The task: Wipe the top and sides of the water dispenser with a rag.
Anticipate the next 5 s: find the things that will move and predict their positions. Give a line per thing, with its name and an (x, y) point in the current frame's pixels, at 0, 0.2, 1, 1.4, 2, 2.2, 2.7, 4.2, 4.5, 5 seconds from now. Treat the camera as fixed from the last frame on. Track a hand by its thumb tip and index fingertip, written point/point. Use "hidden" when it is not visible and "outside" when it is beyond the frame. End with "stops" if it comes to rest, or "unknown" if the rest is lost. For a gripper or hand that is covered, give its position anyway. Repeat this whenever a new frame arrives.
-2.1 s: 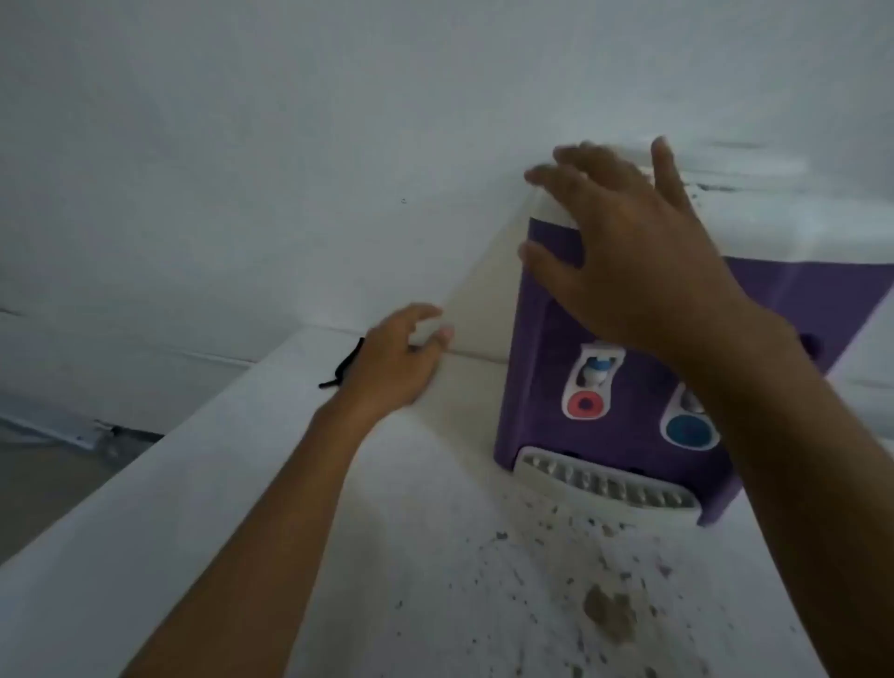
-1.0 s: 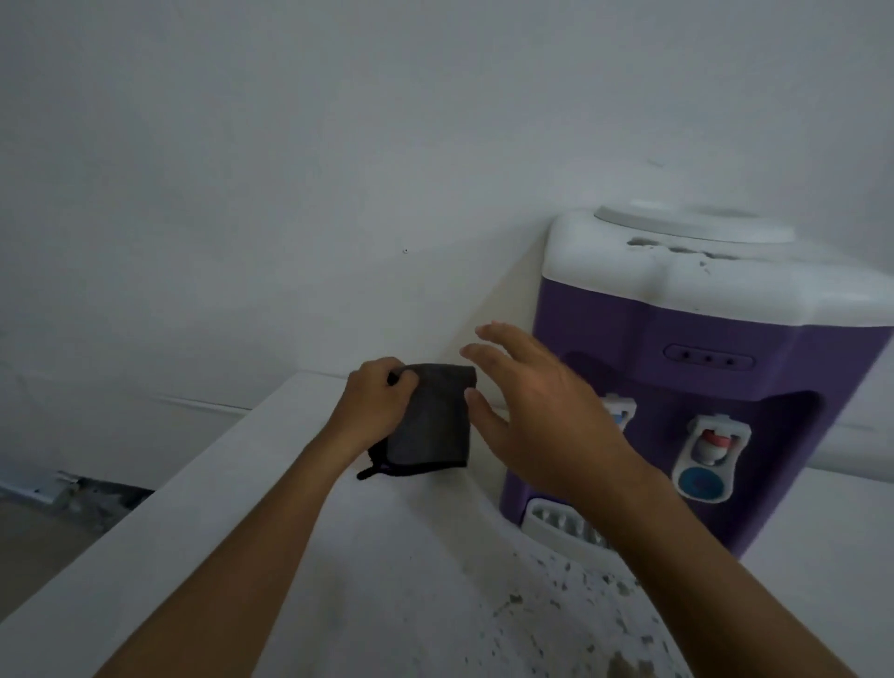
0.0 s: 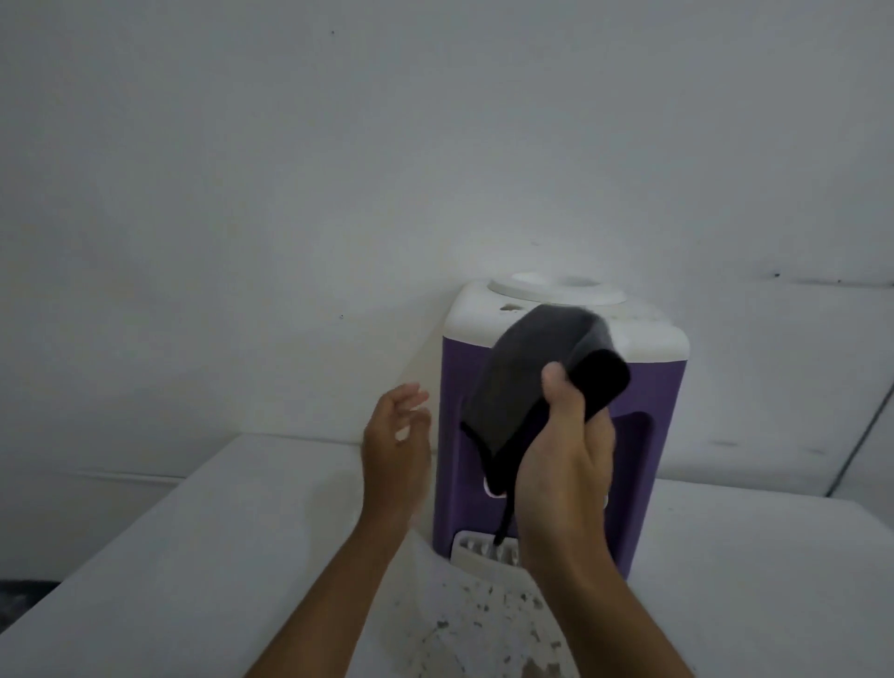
gray and purple rag: (538, 377) (583, 272) (484, 339) (484, 328) (483, 358) (482, 325) (483, 319) (494, 344) (480, 323) (526, 357)
left hand: (417, 412)/(418, 386) (473, 455)/(456, 401) (466, 448)/(449, 403) (464, 450)/(439, 402) stops
right hand: (557, 362)/(553, 352) (532, 312)/(585, 235) (449, 396)/(441, 334) (432, 353)/(443, 323) (455, 400)/(433, 349) (429, 355)/(442, 326) (436, 332)/(445, 309) (460, 364)/(460, 307) (432, 317)/(464, 301) (497, 378)/(494, 324)

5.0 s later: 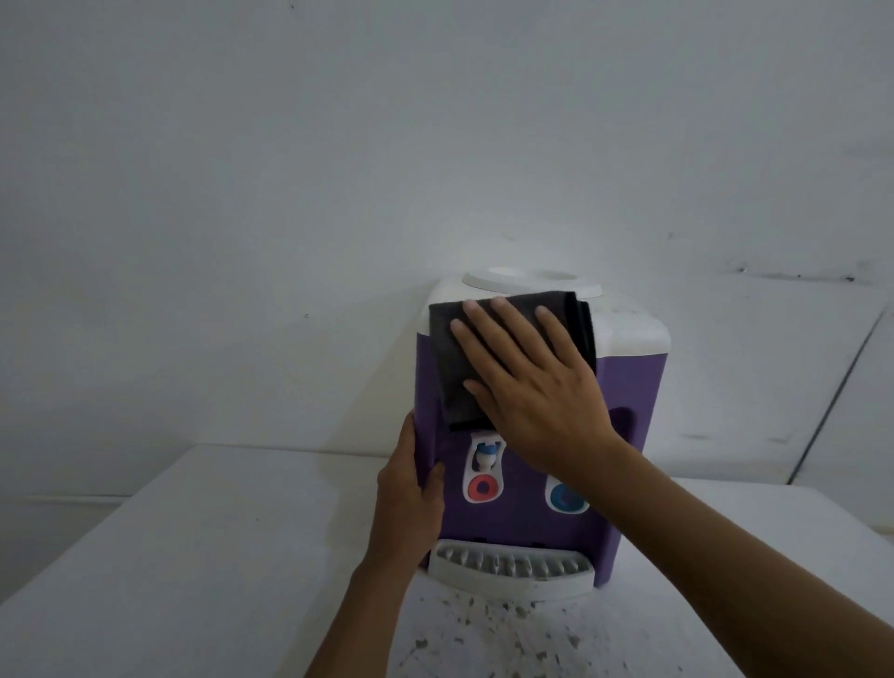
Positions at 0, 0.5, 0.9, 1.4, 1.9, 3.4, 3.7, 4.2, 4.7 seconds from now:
gray and purple rag: (508, 352) (456, 315) (523, 333) (613, 324) (588, 359) (640, 406) (638, 391) (615, 486) (638, 417)
left hand: (439, 458)/(410, 405) (436, 456)/(408, 408) (439, 455)/(412, 407) (441, 458)/(419, 409) (441, 458)/(421, 409) (615, 384)/(624, 319) (618, 382)/(625, 315) (613, 383)/(633, 311) (619, 413)/(630, 314)
right hand: (476, 376)/(473, 318) (411, 290)/(435, 304) (487, 336)/(497, 293) (647, 300)/(628, 306) (542, 362)/(584, 309) (620, 428)/(666, 386) (620, 407)/(663, 365) (586, 514)/(626, 462) (595, 442)/(653, 393)

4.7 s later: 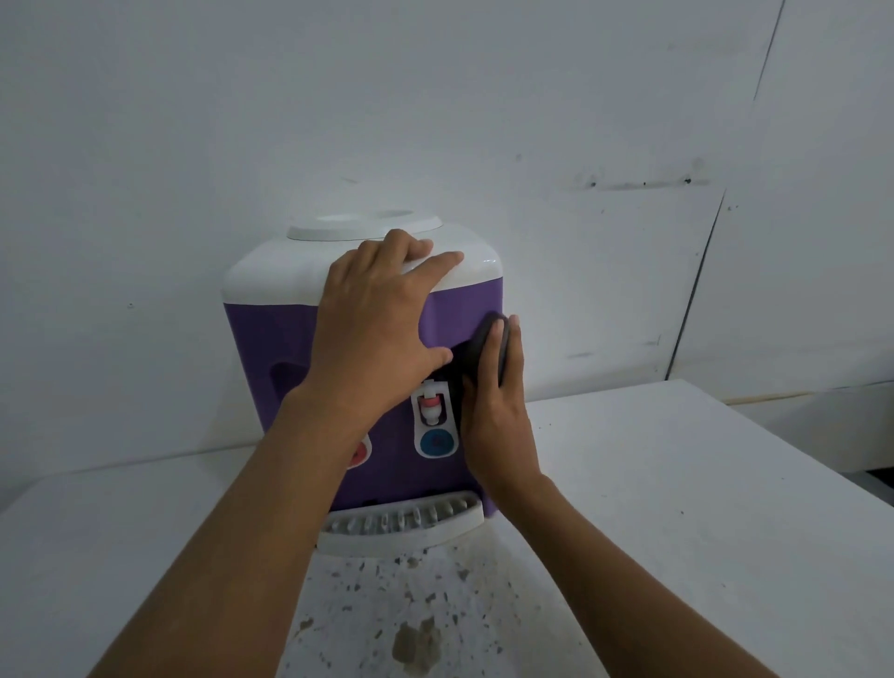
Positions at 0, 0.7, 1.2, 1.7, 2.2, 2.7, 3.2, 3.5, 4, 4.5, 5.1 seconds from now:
gray and purple rag: (485, 350) (455, 327) (453, 336) (473, 355) (488, 404) (486, 397) (481, 361) (478, 443) (487, 390) (486, 419) (437, 421)
left hand: (458, 349)/(449, 242) (384, 255)/(427, 240) (375, 253)/(431, 242) (428, 287)/(433, 240) (427, 286)/(430, 240) (426, 287)/(429, 239) (426, 286)/(427, 237) (425, 286)/(428, 237) (426, 290)/(427, 239) (425, 295)/(427, 243) (420, 298)/(433, 245)
right hand: (449, 383)/(496, 322) (415, 339)/(420, 284) (411, 347)/(416, 290) (486, 330)/(517, 286) (465, 414)/(502, 361) (464, 402)/(507, 347) (466, 375)/(508, 320) (464, 441)/(502, 388) (470, 413)/(495, 352) (487, 431)/(503, 372) (428, 447)/(424, 400)

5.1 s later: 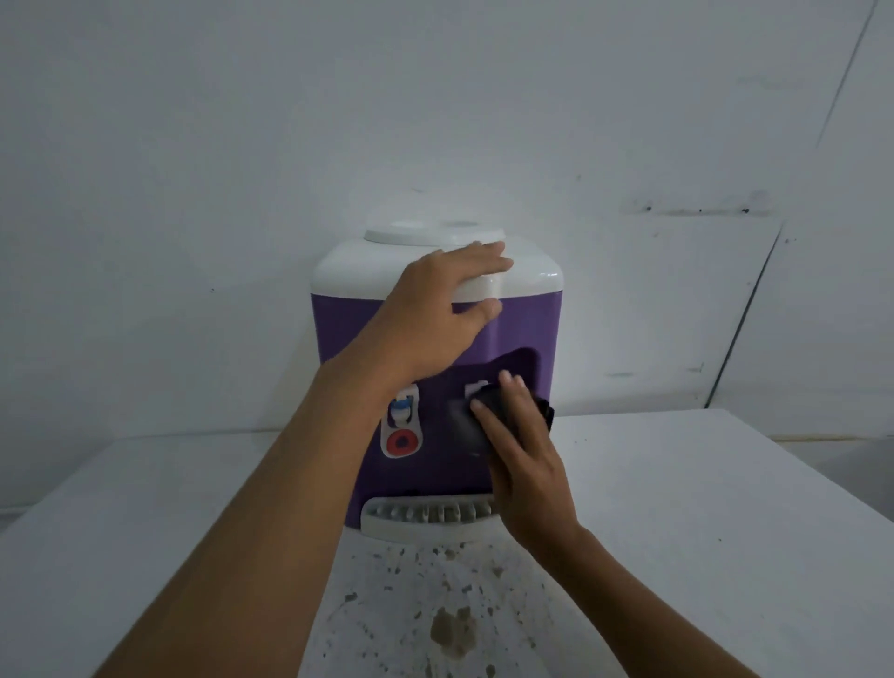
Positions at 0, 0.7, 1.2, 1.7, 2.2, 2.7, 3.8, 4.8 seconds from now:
gray and purple rag: (489, 419) (408, 352) (281, 292) (344, 309) (344, 314) (331, 302) (349, 411) (338, 380)
left hand: (490, 302)/(505, 255) (408, 314)/(390, 303) (310, 288)/(295, 289) (400, 319)/(379, 309) (388, 315)/(348, 269) (359, 289)/(333, 247) (360, 412)/(314, 371) (365, 375)/(324, 355)
right hand: (479, 443)/(479, 399) (464, 280)/(456, 252) (425, 288)/(426, 249) stops

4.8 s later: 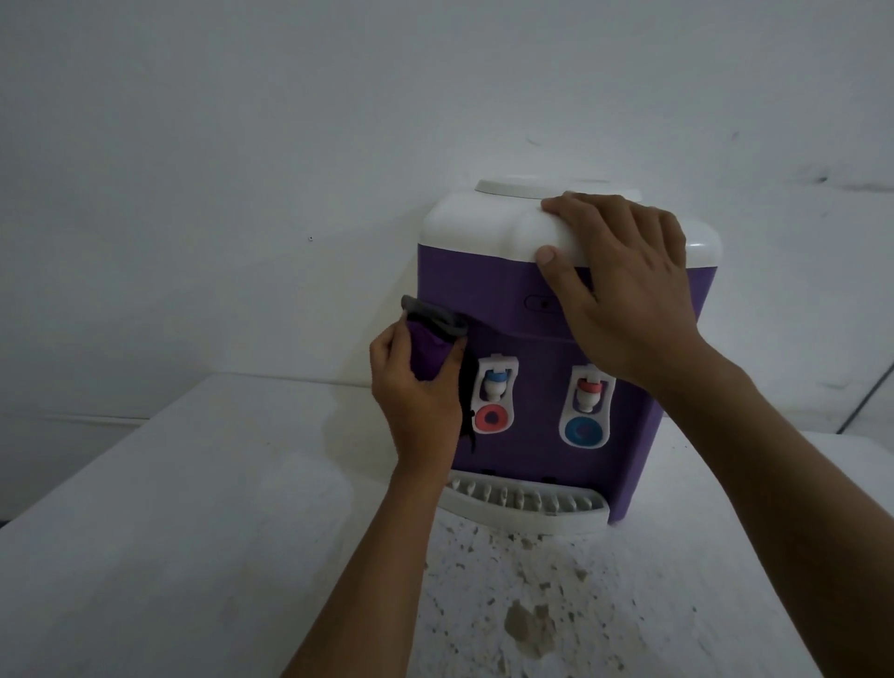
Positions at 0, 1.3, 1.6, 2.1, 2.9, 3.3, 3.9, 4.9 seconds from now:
gray and purple rag: (433, 343) (434, 395) (435, 383) (433, 425) (433, 439) (433, 445) (433, 404) (437, 434)
left hand: (462, 340)/(421, 314) (459, 388)/(441, 377) (455, 381)/(437, 373) (456, 419)/(437, 405) (455, 430)/(435, 419) (458, 440)/(431, 415) (455, 398)/(435, 382) (457, 425)/(428, 393)

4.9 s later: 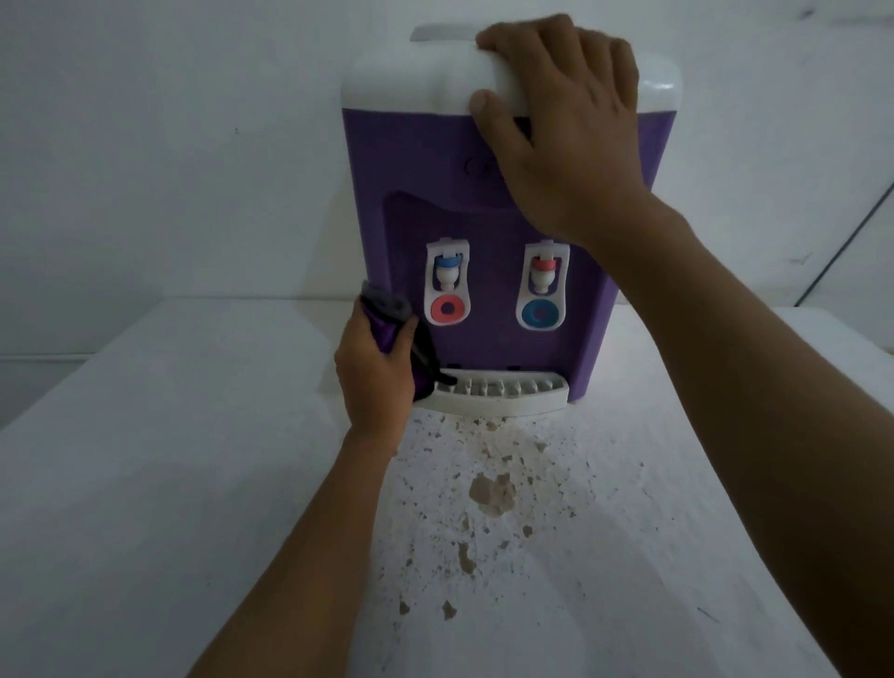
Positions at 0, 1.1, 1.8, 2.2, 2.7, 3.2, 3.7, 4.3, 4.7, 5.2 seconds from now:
gray and purple rag: (395, 330) (467, 118) (524, 89) (541, 128) (512, 106) (576, 130) (631, 136) (624, 209) (504, 98) (615, 243)
left hand: (415, 318)/(381, 289) (556, 149)/(530, 34) (638, 98)/(612, 35) (484, 47)/(512, 5) (425, 2)/outside (458, 44)/(470, 31) (476, 48)/(472, 49) (436, 43)/(477, 34) (413, 29)/(474, 42) (427, 22)/(475, 38)
right hand: (488, 92)/(498, 42) outside outside (570, 40)/outside (545, 65)/(560, 34) (556, 156)/(585, 66) (607, 156)/(671, 82) (627, 208)/(662, 140) (454, 141)/(447, 77) (595, 253)/(643, 183)

